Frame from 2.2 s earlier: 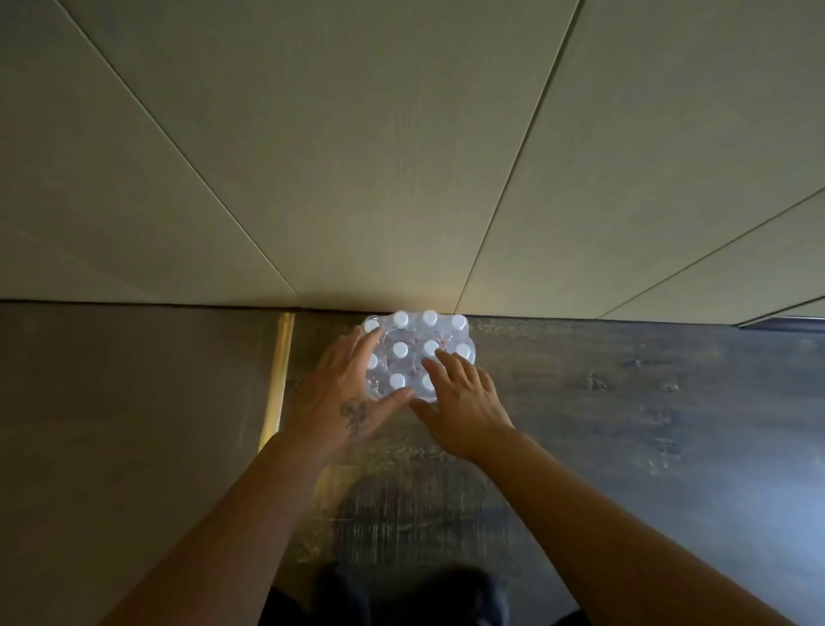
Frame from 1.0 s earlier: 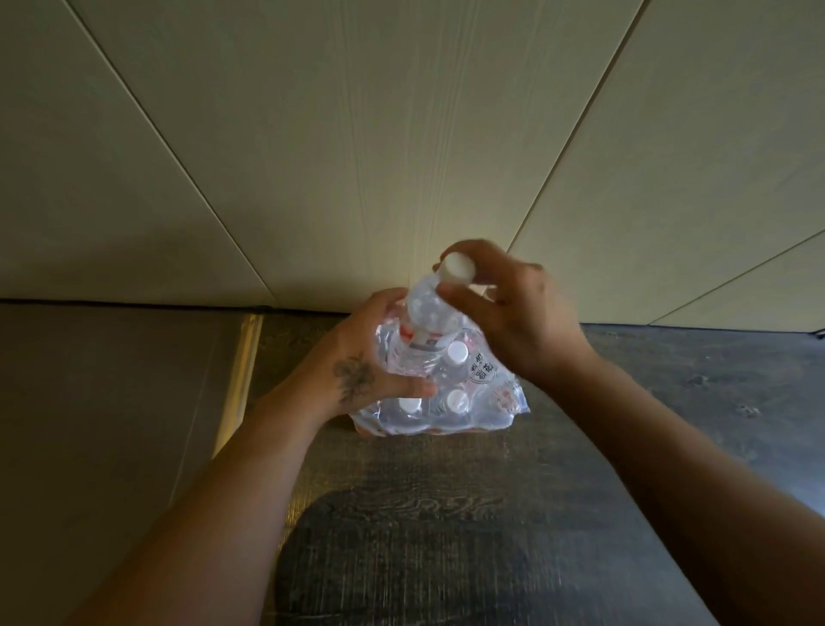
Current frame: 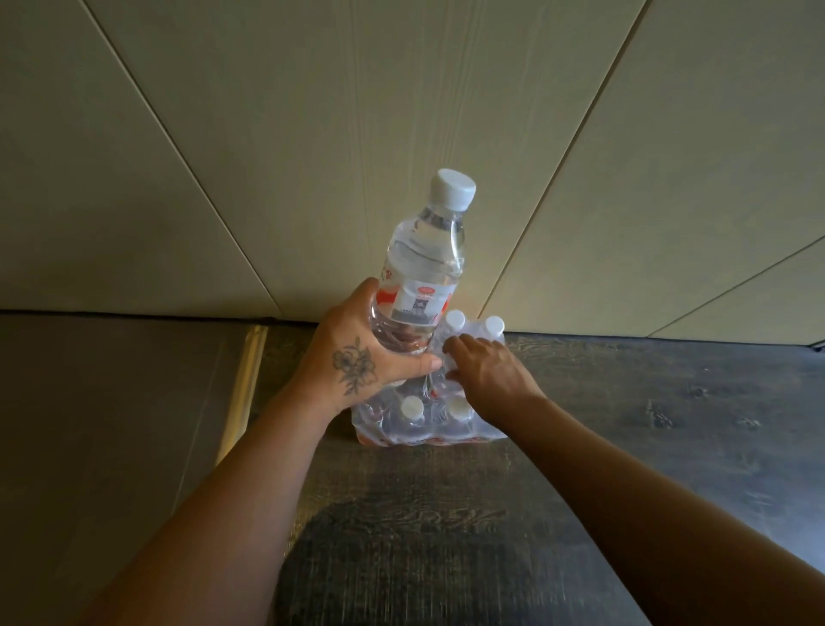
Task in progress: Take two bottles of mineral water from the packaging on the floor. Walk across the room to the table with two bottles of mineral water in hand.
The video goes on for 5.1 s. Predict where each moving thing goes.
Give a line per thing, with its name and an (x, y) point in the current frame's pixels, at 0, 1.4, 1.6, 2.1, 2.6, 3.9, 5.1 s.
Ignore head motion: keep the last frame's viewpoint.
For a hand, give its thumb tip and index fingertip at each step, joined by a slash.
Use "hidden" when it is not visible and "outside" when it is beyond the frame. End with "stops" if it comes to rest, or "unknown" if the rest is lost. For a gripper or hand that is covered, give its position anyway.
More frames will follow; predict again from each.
clear water bottle with red and white label: (419, 284) (410, 263) (407, 265) (403, 265) (413, 254) hidden hidden
clear water bottle with red and white label: (452, 365) (482, 275) (480, 276) (479, 287) (529, 272) hidden hidden
left hand: (443, 356)/(404, 296) (464, 333)/(412, 282) (461, 338)/(405, 277) (454, 337)/(404, 279) (464, 353)/(430, 301) unknown
right hand: (448, 374)/(446, 348) (482, 246)/(501, 215) (458, 292)/(491, 234) (441, 325)/(470, 285) (483, 332)/(499, 299) unknown

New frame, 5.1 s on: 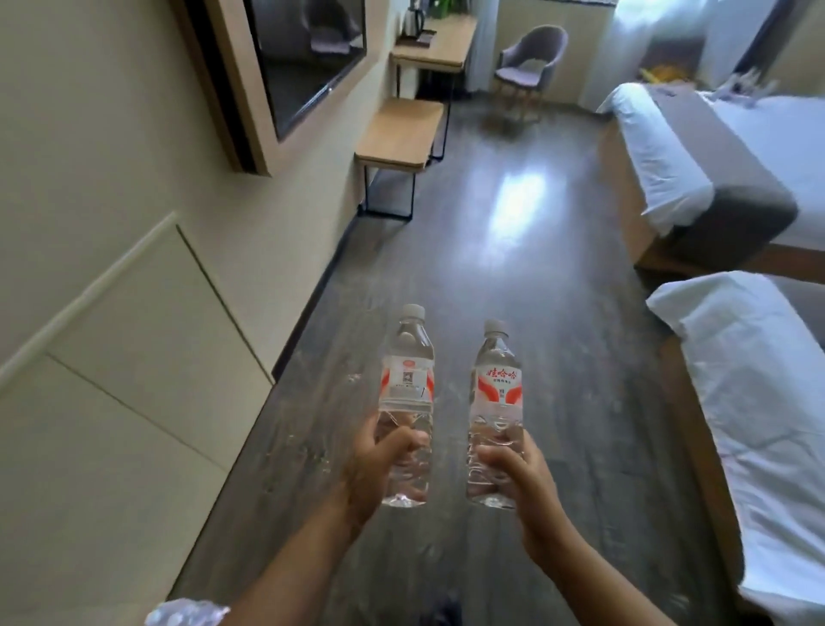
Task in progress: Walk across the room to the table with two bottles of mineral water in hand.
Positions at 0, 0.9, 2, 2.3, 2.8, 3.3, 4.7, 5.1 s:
clear water bottle with red and white label: (406, 407) (485, 184) (504, 51) (503, 30) (512, 13) (513, 0) outside outside
clear water bottle with red and white label: (495, 414) (534, 208) (534, 62) (529, 44) (533, 25) (532, 11) outside outside
left hand: (423, 441)/(417, 417) (494, 187)/(489, 197) (509, 50)/(506, 60) (506, 30)/(505, 38) (515, 13)/(513, 21) (515, 3)/(516, 4) outside outside
right hand: (476, 458)/(478, 426) (521, 216)/(520, 222) (528, 61)/(526, 72) (523, 42)/(523, 52) (530, 22)/(528, 32) (529, 9)/(527, 19) outside outside

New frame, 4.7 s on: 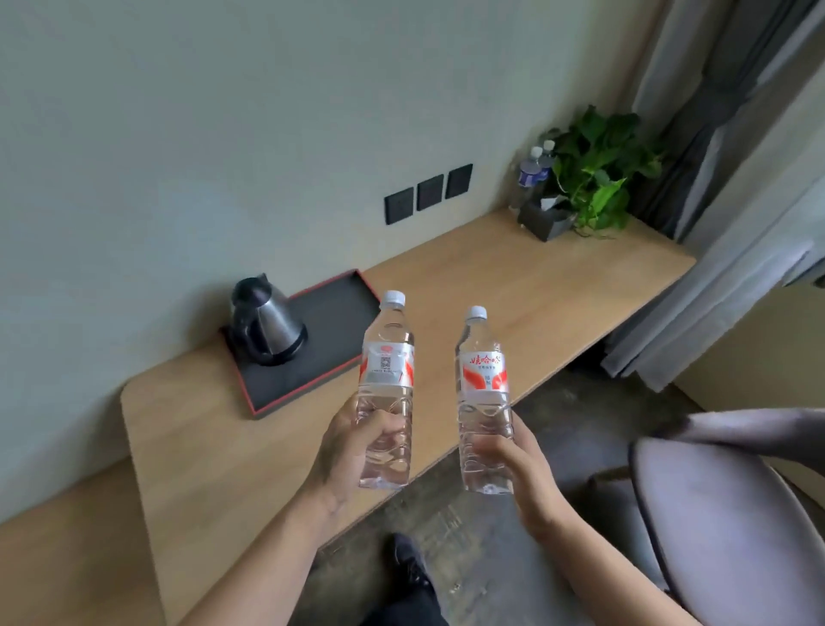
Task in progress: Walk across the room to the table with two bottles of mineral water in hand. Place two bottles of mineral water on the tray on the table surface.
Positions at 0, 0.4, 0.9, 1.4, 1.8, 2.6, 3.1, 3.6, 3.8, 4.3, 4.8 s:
clear water bottle with red and white label: (387, 390) (349, 324) (363, 270) (347, 252) (322, 244) (328, 283) (324, 265) (325, 258) stops
clear water bottle with red and white label: (483, 399) (428, 318) (411, 261) (385, 240) (351, 233) (356, 274) (346, 251) stops
left hand: (399, 422)/(400, 409) (366, 348)/(367, 344) (385, 283)/(379, 282) (369, 261)/(359, 260) (346, 261)/(329, 253) (340, 303)/(328, 277) (336, 274)/(315, 250) (326, 248)/(318, 240) stops
right hand: (475, 446)/(469, 422) (429, 358)/(423, 348) (425, 288)/(415, 283) (397, 257)/(387, 257) (358, 265)/(351, 243) (358, 294)/(350, 274) (347, 253)/(345, 232) (342, 231)/(338, 226) stops

